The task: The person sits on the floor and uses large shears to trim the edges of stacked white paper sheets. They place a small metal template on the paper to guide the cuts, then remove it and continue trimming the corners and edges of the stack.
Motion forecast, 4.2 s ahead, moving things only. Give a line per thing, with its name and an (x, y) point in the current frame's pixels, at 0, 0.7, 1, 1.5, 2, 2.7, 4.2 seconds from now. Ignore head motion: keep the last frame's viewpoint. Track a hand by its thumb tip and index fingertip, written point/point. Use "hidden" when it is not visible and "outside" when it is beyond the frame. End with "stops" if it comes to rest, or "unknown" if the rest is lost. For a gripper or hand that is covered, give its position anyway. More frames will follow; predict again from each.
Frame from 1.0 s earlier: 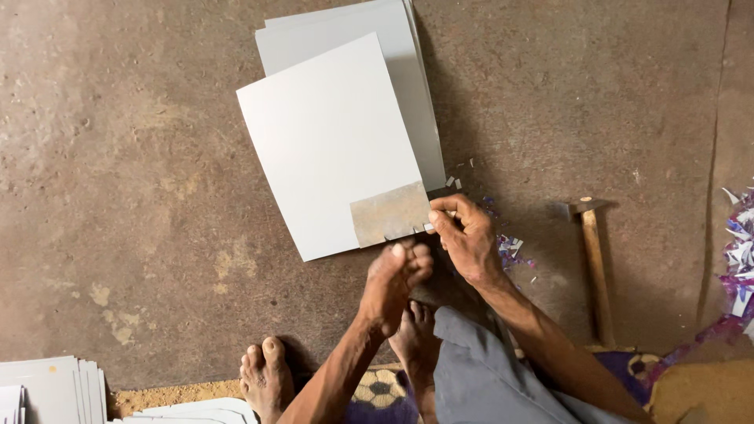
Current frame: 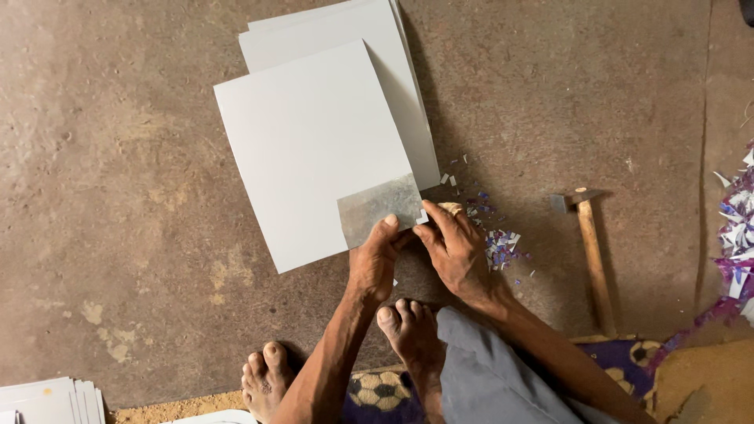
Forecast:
white paper sheet: (318, 155) (319, 154) (322, 146) (315, 141) (294, 121) (285, 105) (280, 104)
small metal template: (379, 210) (380, 211) (381, 199) (377, 194) (357, 168) (353, 149) (351, 152)
large metal shears: hidden (479, 288) (491, 247) (460, 254) (451, 159) (435, 217) (428, 212)
left hand: (391, 221)/(396, 209) (386, 217)/(394, 216) (387, 208)/(399, 206) (381, 202)/(391, 203) (366, 171)/(379, 171) (363, 155)/(371, 151) (363, 150)/(365, 146)
right hand: (417, 227)/(427, 200) (499, 323)/(517, 310) (498, 303)/(506, 305) (471, 298)/(485, 298) (452, 240)/(463, 268) (455, 296)/(446, 271) (451, 290)/(449, 287)

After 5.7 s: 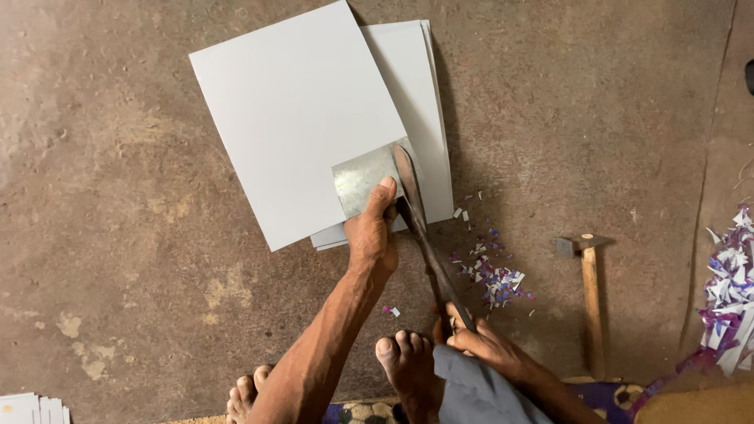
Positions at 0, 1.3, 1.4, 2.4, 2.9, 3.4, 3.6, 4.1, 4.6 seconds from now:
white paper sheet: (306, 125) (311, 113) (311, 115) (343, 133) (310, 145) (302, 146) stops
small metal template: (375, 178) (383, 156) (383, 159) (392, 197) (313, 193) (303, 195) (290, 198) stops
large metal shears: (430, 245) (422, 247) (415, 241) (439, 285) (448, 297) (436, 281) (445, 284) (448, 266) (416, 260)
left hand: (389, 180)/(392, 182) (360, 184)/(370, 207) (360, 184)/(367, 208) (358, 213)/(372, 230) (329, 229)/(344, 227) (322, 229)/(331, 229) (299, 239)/(315, 240) (306, 245)/(320, 248) (304, 243)/(319, 247)
right hand: (455, 337)/(445, 329) (458, 335)/(447, 322) (452, 330)/(445, 327) (381, 331)/(400, 327) (516, 328)/(525, 316) (488, 306)/(498, 294) (496, 307)/(505, 297) (514, 320)/(494, 278) (492, 313)/(457, 281)

